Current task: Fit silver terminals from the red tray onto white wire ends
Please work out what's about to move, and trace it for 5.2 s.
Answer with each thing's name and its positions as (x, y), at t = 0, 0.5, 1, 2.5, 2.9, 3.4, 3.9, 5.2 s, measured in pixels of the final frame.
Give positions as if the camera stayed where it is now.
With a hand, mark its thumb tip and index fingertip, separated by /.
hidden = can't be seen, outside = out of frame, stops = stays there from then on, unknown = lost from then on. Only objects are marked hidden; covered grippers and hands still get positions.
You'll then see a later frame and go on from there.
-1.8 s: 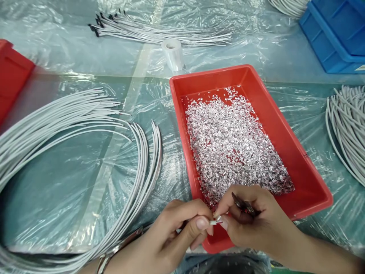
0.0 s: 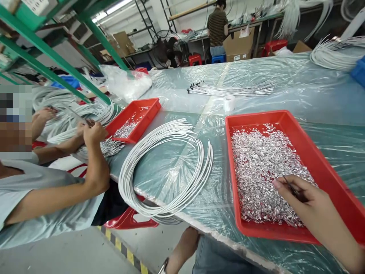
small dark snips: (295, 191) (296, 192) (299, 192) (277, 199) (278, 198) (275, 197) stops
single white wire: hidden hidden (220, 164) (264, 196) (265, 194) (265, 193) (264, 196) (264, 197)
left hand: (206, 230)/(204, 225) (204, 194)/(205, 190) (219, 174)/(225, 182) (263, 198)/(261, 209) (264, 195)/(258, 208) (265, 194)/(262, 207) (264, 196)/(261, 209) (263, 198)/(261, 212)
right hand: (274, 186)/(276, 189) (278, 183)/(282, 195) (280, 181)/(283, 193) (268, 201)/(263, 196) (271, 201)/(266, 197) (270, 200)/(264, 200) (272, 198)/(263, 201) (271, 200)/(262, 197)

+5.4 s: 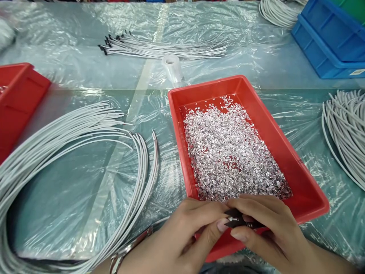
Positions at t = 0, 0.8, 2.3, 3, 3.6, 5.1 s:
left hand: (225, 220)/(228, 237) (231, 225)/(232, 243) (225, 227)/(217, 250) (227, 228)/(229, 244) (229, 228)/(231, 247) (223, 223)/(224, 246)
right hand: (234, 229)/(224, 215) (237, 229)/(226, 220) (239, 231)/(227, 217) (233, 235)/(225, 219) (235, 233)/(226, 223) (234, 228)/(226, 219)

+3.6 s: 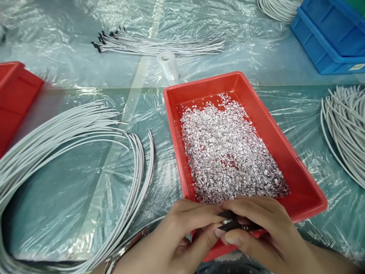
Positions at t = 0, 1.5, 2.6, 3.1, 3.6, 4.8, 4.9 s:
small dark snips: (235, 221) (237, 219) (259, 215) (258, 213) (257, 210) (255, 211) (255, 213)
left hand: (224, 228)/(226, 248) (218, 224)/(219, 246) (219, 223)/(221, 243) (222, 225)/(221, 245) (219, 223)/(219, 241) (219, 221)/(210, 248) (220, 223)/(209, 250)
right hand: (230, 235)/(221, 223) (229, 228)/(222, 219) (227, 219)/(229, 222) (228, 225)/(235, 228) (227, 222)/(233, 226) (229, 221)/(231, 229) (229, 221)/(232, 233)

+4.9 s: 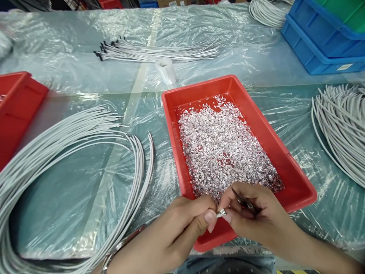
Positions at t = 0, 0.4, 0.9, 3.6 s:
small dark snips: (246, 202) (245, 212) (242, 221) (208, 221)
looped bundle of white wires: (50, 136) (50, 136) (50, 136) outside
single white wire: (220, 214) (218, 226) (216, 237) hidden
left hand: (214, 212)/(204, 237) (214, 219)/(202, 249) (214, 225)/(198, 263) (136, 214)/(134, 208)
right hand: (222, 211)/(225, 220) (219, 219)/(223, 228) (223, 232)/(217, 235) (192, 224)/(173, 204)

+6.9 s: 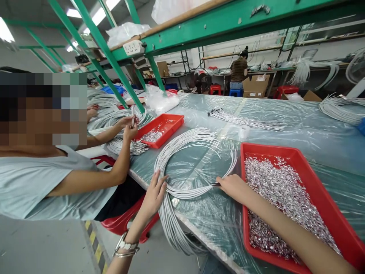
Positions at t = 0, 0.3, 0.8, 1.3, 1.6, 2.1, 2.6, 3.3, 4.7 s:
small dark snips: (217, 184) (217, 183) (220, 178) (301, 170) (309, 195) (293, 211) (280, 207) (280, 205) (280, 208)
looped bundle of white wires: (169, 150) (170, 148) (170, 147) (176, 141) stops
single white wire: hidden hidden hidden (232, 170) (266, 176) (234, 195) (236, 191) stops
left hand: (166, 183)/(169, 177) (181, 184)/(182, 173) (218, 186)/(218, 186) (236, 179)/(233, 183) (267, 182)/(263, 193) (267, 204)/(278, 204) (268, 204)/(277, 206) (270, 206)/(276, 207) (267, 203)/(269, 212)
right hand: (219, 187)/(218, 181) (219, 187)/(218, 181) (219, 182)/(219, 176) (282, 163)/(272, 165) (303, 193)/(290, 201) (288, 212)/(279, 208) (281, 206)/(271, 207) (280, 204)/(269, 202) (278, 209)/(271, 204)

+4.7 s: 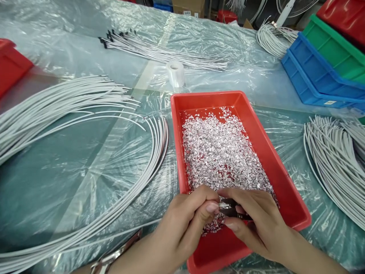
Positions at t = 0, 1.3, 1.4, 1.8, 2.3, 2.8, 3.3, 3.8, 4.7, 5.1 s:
small dark snips: (233, 209) (230, 210) (230, 211) (230, 211) (231, 210) (232, 211) (248, 205) (250, 226) (253, 273) (251, 272)
single white wire: (151, 222) (155, 216) (155, 216) (157, 214) (157, 215) (160, 213) (147, 222) (148, 224) (142, 228) (144, 228)
left hand: (213, 204)/(217, 218) (217, 212)/(221, 224) (217, 214)/(222, 222) (216, 210)/(220, 224) (215, 213)/(219, 223) (216, 213)/(218, 228) (213, 206)/(218, 220) (216, 208)/(214, 233) (218, 211)/(212, 236) (218, 211)/(214, 238)
right hand: (231, 220)/(219, 199) (229, 220)/(216, 206) (230, 220)/(215, 206) (232, 225)/(216, 204) (231, 218)/(216, 201) (232, 223)/(217, 209) (238, 214)/(228, 197) unknown

